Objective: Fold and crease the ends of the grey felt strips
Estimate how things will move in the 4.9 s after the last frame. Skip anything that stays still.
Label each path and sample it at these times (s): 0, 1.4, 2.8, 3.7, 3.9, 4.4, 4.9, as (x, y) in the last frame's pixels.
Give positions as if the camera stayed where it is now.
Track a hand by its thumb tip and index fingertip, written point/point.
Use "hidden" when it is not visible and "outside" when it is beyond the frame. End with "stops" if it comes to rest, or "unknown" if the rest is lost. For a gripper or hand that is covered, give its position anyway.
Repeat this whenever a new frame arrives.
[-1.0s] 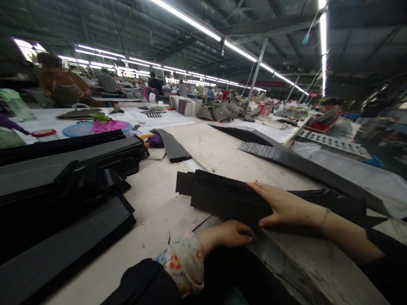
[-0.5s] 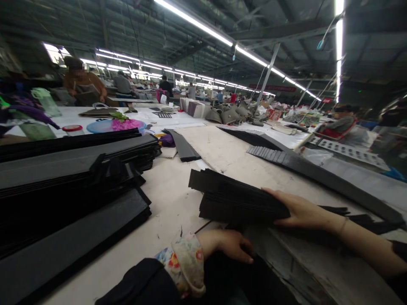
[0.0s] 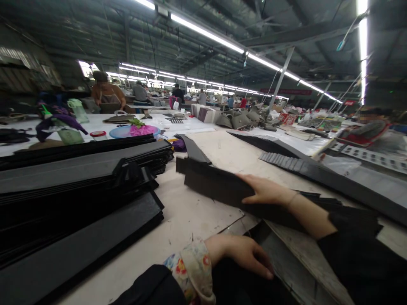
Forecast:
thick stack of grey felt strips: (254, 197) (239, 189) (245, 198) outside outside (255, 286) (266, 256)
left hand: (272, 279)/(275, 273) (254, 198)/(250, 173) (233, 202)/(235, 177) (205, 241)/(238, 261) (196, 226)/(221, 234) (205, 203)/(214, 205) (229, 173)/(219, 159)
right hand: (249, 196)/(241, 168) (343, 192)/(314, 183) (265, 212)/(257, 185) unknown

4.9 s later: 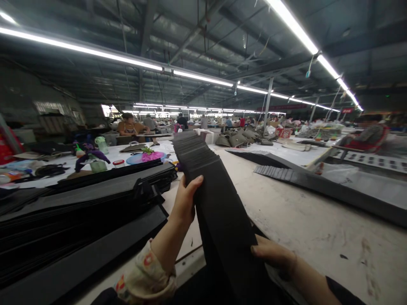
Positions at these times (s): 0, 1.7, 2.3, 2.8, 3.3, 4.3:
thick stack of grey felt strips: (226, 225) (231, 201) (230, 200) (223, 215) stops
fanned bundle of grey felt strips: hidden hidden hidden (234, 211) (222, 236) (266, 198)
left hand: (203, 177)/(201, 170) (206, 191)/(195, 184) (212, 199)/(204, 189) (196, 195)/(212, 197) (183, 215)/(186, 207) (224, 181)/(224, 184)
right hand: (253, 255)/(229, 234) (228, 189)/(234, 186) (227, 192)/(231, 185) (224, 208)/(222, 199) (244, 258)/(233, 245) (275, 193)/(272, 189)

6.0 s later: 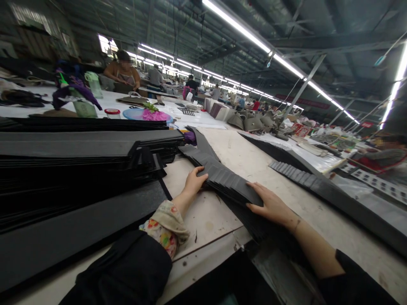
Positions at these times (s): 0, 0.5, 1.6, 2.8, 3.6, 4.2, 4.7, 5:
left hand: (208, 175)/(205, 168) (217, 179)/(208, 170) (200, 171)/(200, 168) (202, 172)/(210, 176) (222, 185)/(223, 187) (220, 187)/(226, 192) (234, 189)/(234, 193) (235, 191)/(232, 190)
right hand: (248, 205)/(247, 184) (237, 197)/(244, 188) (234, 193)/(232, 182) (235, 194)/(232, 183) (234, 194)/(233, 181) (244, 198)/(235, 184) (230, 206)/(235, 188) (253, 190)/(250, 179)

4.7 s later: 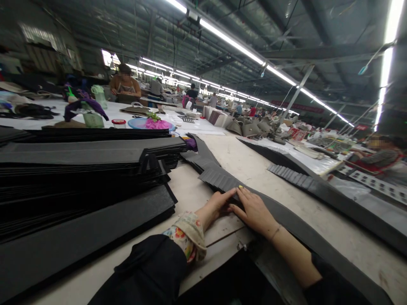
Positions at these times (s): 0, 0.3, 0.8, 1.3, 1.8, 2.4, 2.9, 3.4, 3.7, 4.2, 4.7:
fanned bundle of grey felt strips: (267, 210) (268, 209) (268, 210) (266, 208) (265, 204) (289, 223) (291, 184) (233, 160) (232, 161) (228, 159) (224, 153)
left hand: (235, 190)/(235, 195) (236, 193)/(234, 192) (230, 187)/(233, 194) (232, 187)/(234, 194) (241, 192)/(236, 187) (241, 191)/(235, 188) (244, 147)/(240, 149) (251, 184)/(253, 179) (259, 197)/(260, 192) (258, 199)/(257, 192) (257, 200)/(256, 195)
right hand: (231, 207)/(236, 190) (253, 191)/(249, 181) (241, 209)/(241, 186) (243, 211)/(242, 187) (266, 198)/(258, 189) (337, 255)/(323, 247) (324, 202)/(313, 200) (235, 156)/(236, 161) (236, 160)/(235, 161) (227, 159)/(228, 154) (215, 166)/(206, 161)

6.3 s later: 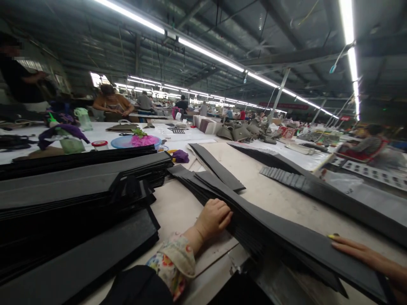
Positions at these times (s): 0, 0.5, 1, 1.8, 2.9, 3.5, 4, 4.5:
thin bundle of grey felt strips: hidden (229, 197) (229, 197) (229, 197) (244, 214) (243, 217) (278, 269) (279, 303)
left hand: (232, 215)/(229, 217) (241, 227)/(243, 213) (240, 225)/(241, 210) (240, 224)/(241, 209) (241, 231)/(242, 212) (238, 223)/(236, 212) (207, 184)/(231, 193) (223, 204)/(220, 189)

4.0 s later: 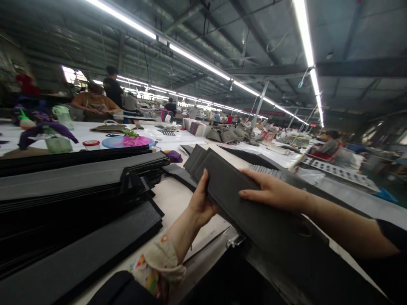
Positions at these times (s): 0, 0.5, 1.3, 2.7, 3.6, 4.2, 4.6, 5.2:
thin bundle of grey felt strips: (261, 216) (261, 230) (288, 205) (243, 206) stops
left hand: (209, 171)/(227, 178) (225, 179)/(220, 172) (237, 186)/(235, 185) (210, 193)/(212, 196) (206, 190)/(211, 195) (203, 192)/(208, 194) (201, 190)/(207, 193) (197, 190)/(201, 191)
right hand: (240, 194)/(232, 176) (303, 267)/(266, 235) (327, 208)/(306, 197) (228, 210)/(225, 191) (228, 213)/(224, 193) (231, 215)/(224, 195) (228, 216)/(223, 194) (226, 215)/(221, 192)

